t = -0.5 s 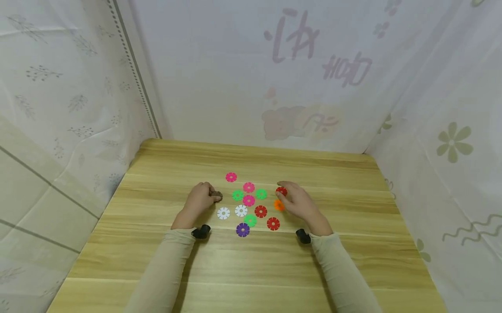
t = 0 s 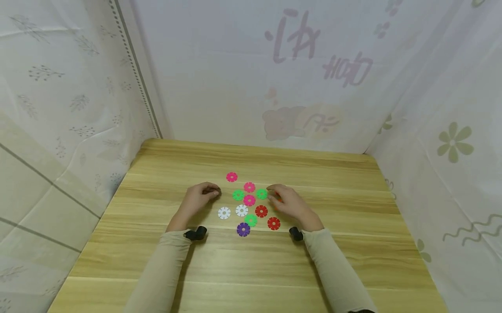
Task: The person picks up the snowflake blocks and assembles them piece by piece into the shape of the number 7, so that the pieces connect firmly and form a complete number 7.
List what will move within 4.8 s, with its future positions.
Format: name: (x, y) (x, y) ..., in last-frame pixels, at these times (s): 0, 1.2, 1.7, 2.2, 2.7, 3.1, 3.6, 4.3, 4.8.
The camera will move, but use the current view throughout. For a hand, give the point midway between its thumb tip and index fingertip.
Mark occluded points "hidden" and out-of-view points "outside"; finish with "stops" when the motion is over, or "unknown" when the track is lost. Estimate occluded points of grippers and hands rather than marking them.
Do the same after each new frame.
brown snowflake block: (217, 194) (218, 194) (226, 190) (236, 187) (243, 187) stops
green snowflake block: (261, 194) (263, 193) (263, 185) (259, 184) (255, 184) (254, 185) stops
left hand: (210, 191) (209, 193) (216, 191) (225, 187) (233, 186) stops
right hand: (262, 194) (257, 194) (257, 189) (254, 187) (251, 187) (251, 189) stops

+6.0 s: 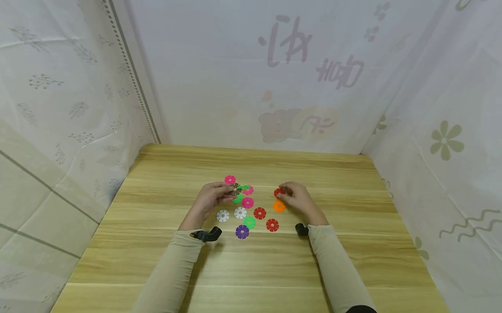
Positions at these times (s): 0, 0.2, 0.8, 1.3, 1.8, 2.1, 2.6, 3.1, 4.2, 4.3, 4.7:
red snowflake block: (279, 193) (279, 193) (279, 193) (267, 189) (256, 187) stops
left hand: (225, 189) (226, 189) (226, 188) (228, 186) (232, 187) (236, 188) stops
right hand: (272, 192) (271, 193) (271, 194) (260, 189) (250, 185) stops

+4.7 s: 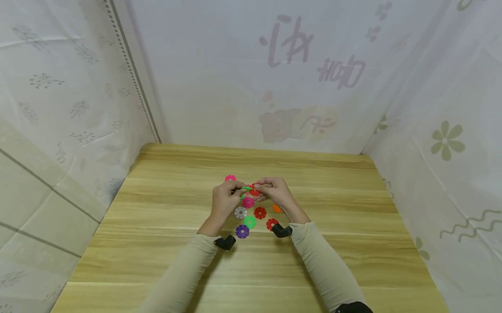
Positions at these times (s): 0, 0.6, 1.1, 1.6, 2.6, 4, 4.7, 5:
orange snowflake block: (277, 209) (277, 209) (277, 209) (277, 209) (277, 209) (280, 199) (269, 188) (266, 187)
right hand: (249, 186) (248, 187) (248, 186) (250, 185) (271, 203) (271, 204) (261, 192) (259, 192)

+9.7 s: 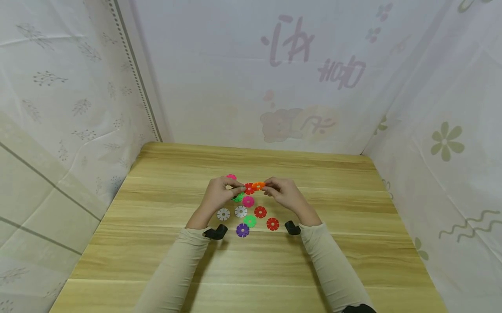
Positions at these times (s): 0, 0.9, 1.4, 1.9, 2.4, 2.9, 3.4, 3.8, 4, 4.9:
orange snowflake block: (259, 186) (254, 177) (252, 175) (253, 175) (252, 176) (254, 179) (255, 181) (255, 185) (254, 185) (255, 190)
red snowflake block: (272, 224) (272, 224) (273, 224) (273, 218) (270, 210) (269, 205) (270, 192) (269, 184) (269, 184) (265, 190)
right hand: (257, 189) (263, 222) (266, 225) (265, 222) (262, 215) (262, 209) (263, 196) (262, 187) (262, 185) (256, 188)

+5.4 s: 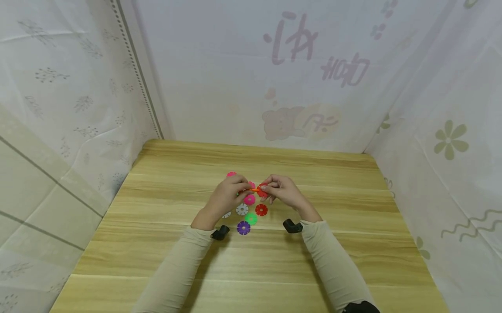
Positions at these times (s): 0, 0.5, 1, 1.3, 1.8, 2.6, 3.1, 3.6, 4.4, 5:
orange snowflake block: (256, 190) (256, 189) (257, 188) (256, 191) (255, 189) (253, 191) (250, 194) (246, 192) stops
red snowflake block: (263, 190) (261, 189) (261, 188) (260, 188) (259, 185) (258, 185) (254, 186) (249, 184) (245, 181) (245, 181)
left hand: (245, 193) (243, 188) (246, 190) (247, 195) (247, 195) (248, 191) (245, 186) (240, 185) (237, 184) (236, 183)
right hand: (255, 188) (253, 186) (253, 186) (251, 185) (251, 180) (250, 181) (249, 183) (252, 183) (254, 211) (255, 204)

